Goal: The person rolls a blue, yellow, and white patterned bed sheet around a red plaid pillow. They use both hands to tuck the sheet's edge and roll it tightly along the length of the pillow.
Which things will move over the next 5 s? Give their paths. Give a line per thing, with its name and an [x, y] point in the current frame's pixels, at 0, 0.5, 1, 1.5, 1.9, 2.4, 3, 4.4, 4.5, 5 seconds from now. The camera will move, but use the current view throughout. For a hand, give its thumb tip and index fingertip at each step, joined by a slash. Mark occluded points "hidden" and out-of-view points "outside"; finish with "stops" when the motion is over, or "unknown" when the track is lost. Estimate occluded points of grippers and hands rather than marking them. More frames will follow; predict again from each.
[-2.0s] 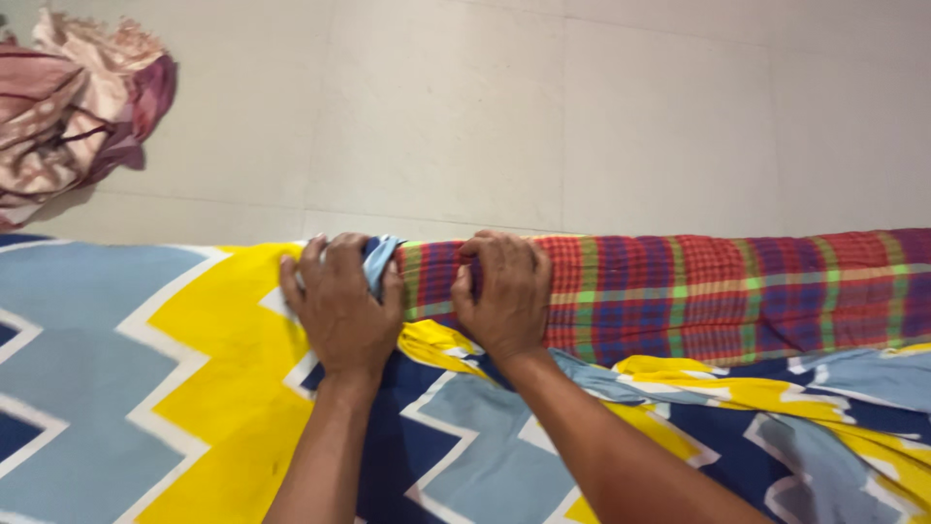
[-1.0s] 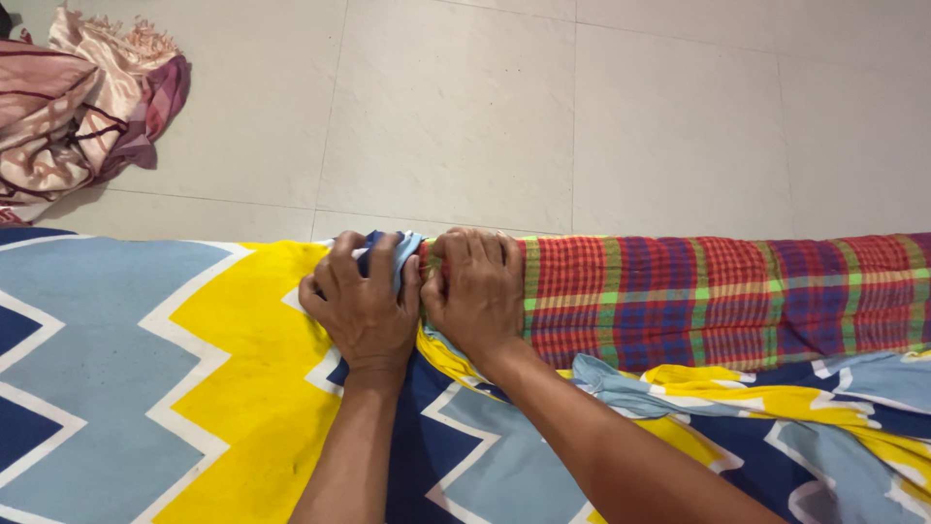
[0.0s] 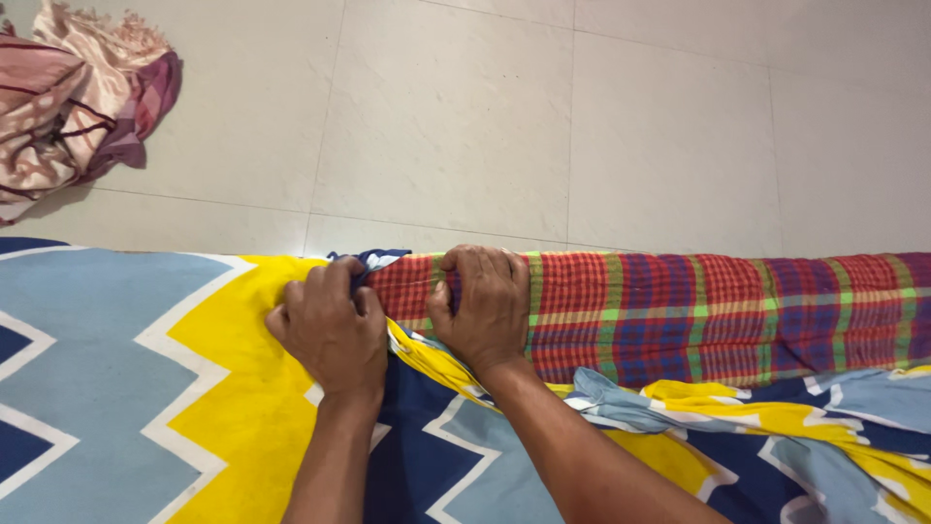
blue, yellow and white zigzag bed sheet: [284, 408] [268, 420] [253, 432] [241, 430] [240, 427] [235, 420] [239, 442] [256, 421] [253, 415] [258, 433]
left hand: [364, 283]/[355, 267] [372, 293]/[352, 259] [374, 291]/[345, 259] [379, 288]/[343, 261] [379, 291]/[342, 260] [379, 290]/[343, 257] [382, 296]/[346, 264] [385, 288]/[349, 254] [384, 291]/[348, 257] [384, 296]/[345, 265]
right hand: [442, 286]/[450, 265] [440, 285]/[449, 267] [414, 319]/[440, 265] [413, 315]/[437, 264] [413, 318]/[436, 265] [413, 311]/[437, 260] [413, 315]/[437, 264] [409, 314]/[430, 250] [412, 311]/[434, 248] [413, 320]/[430, 261]

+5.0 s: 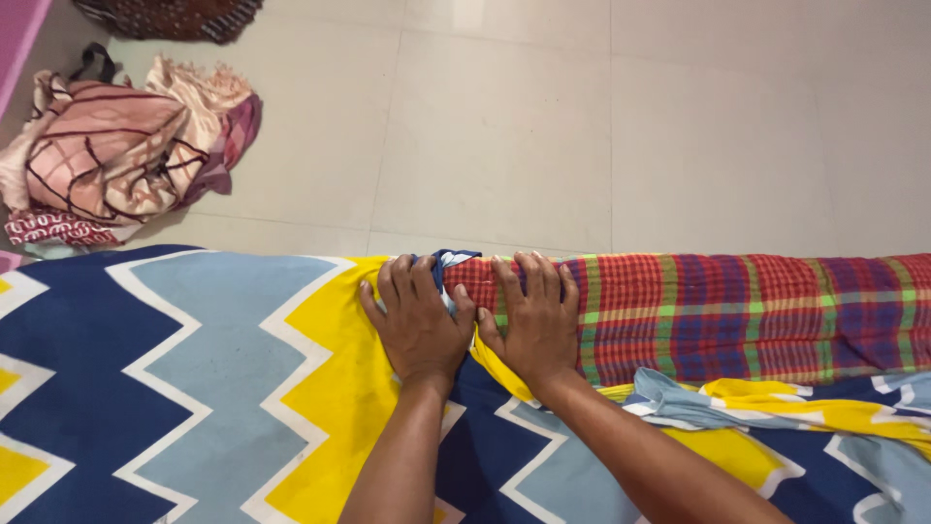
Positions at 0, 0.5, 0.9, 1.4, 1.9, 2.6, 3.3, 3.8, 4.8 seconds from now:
blue, yellow and white zigzag bed sheet: [356, 405] [351, 412] [356, 395] [374, 362] [357, 363] [404, 369] [328, 390] stops
left hand: [458, 288]/[425, 261] [455, 283]/[426, 262] [452, 279]/[432, 260] [456, 270]/[433, 258] [442, 262]/[429, 254] [403, 271]/[370, 268] [410, 275]/[390, 264] [414, 274]/[412, 268] [364, 269]/[361, 268]
right hand: [484, 310]/[499, 257] [482, 308]/[500, 261] [485, 307]/[505, 260] [484, 305]/[504, 258] [454, 272]/[464, 252] [416, 304]/[405, 281] [434, 292]/[449, 257] [425, 288]/[420, 251] [398, 322]/[391, 298]

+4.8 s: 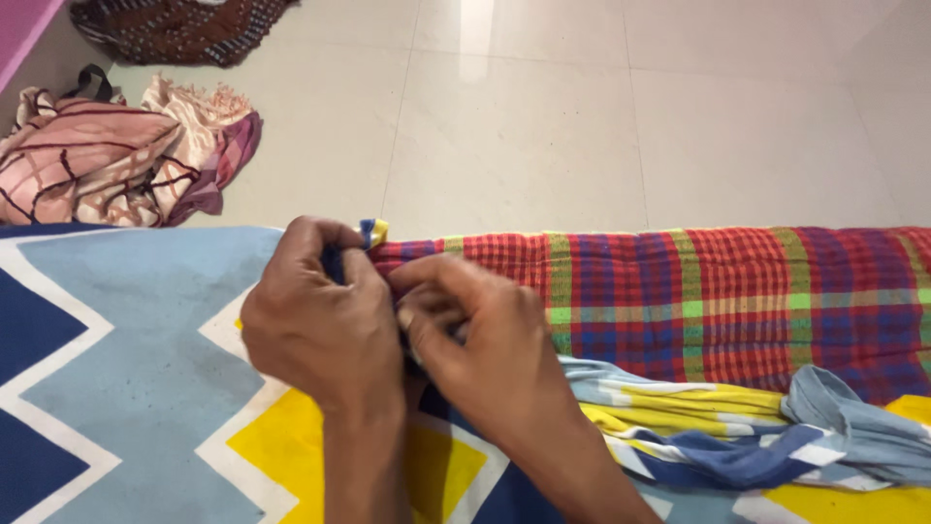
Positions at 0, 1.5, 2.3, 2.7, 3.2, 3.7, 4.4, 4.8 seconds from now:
blue, yellow and white zigzag bed sheet: [291, 415] [283, 405] [235, 412] [208, 406] [187, 406] [173, 420] [191, 435] [186, 419]
left hand: [359, 241]/[355, 240] [366, 237]/[352, 236] [336, 238]/[324, 207] [303, 253]/[279, 240] [288, 280]/[261, 263] [263, 237]/[213, 236] [227, 278]/[207, 268] [264, 257]/[248, 255]
right hand: [408, 312]/[398, 279] [404, 314]/[396, 297] [361, 266]/[362, 242] [331, 289]/[319, 263] [333, 326]/[314, 323] [314, 342]/[293, 210] [312, 302]/[281, 238] [307, 308]/[273, 244]

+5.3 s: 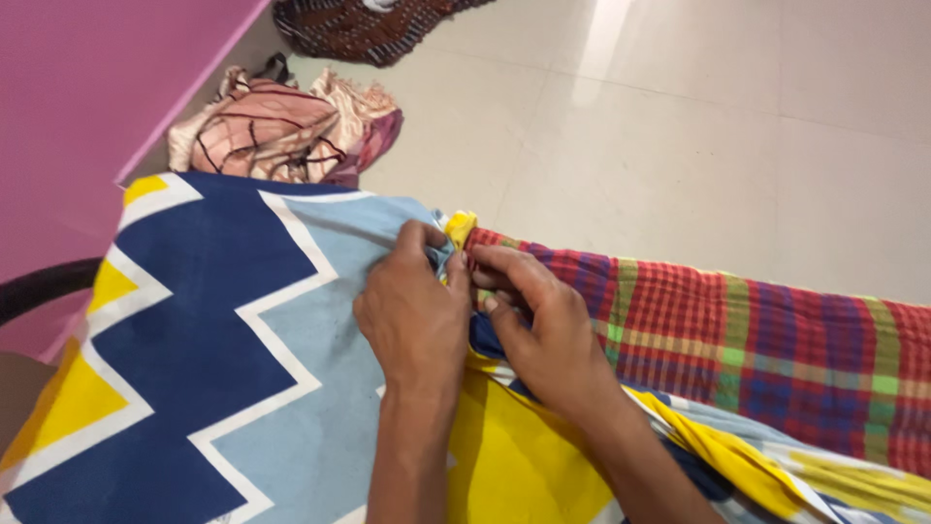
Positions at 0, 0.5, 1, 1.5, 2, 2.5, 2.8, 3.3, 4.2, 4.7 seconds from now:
blue, yellow and white zigzag bed sheet: [342, 378] [346, 345] [303, 348] [307, 347] [258, 344] [287, 380] [294, 375] [279, 374] [297, 382] [285, 381]
left hand: [461, 256]/[435, 239] [451, 251]/[427, 250] [411, 243]/[374, 225] [393, 251]/[379, 235] [360, 240]/[313, 218] [375, 244]/[335, 217] [350, 236]/[330, 206] [361, 238]/[310, 227] [318, 242]/[311, 233] [320, 223]/[315, 232]
right hand: [495, 296]/[480, 246] [472, 264]/[470, 257] [419, 283]/[409, 257] [429, 276]/[415, 227] [381, 310]/[395, 194] [418, 262]/[405, 208] [394, 280]/[380, 241] [384, 308]/[372, 290] [393, 289]/[377, 260] [377, 285]/[367, 254]

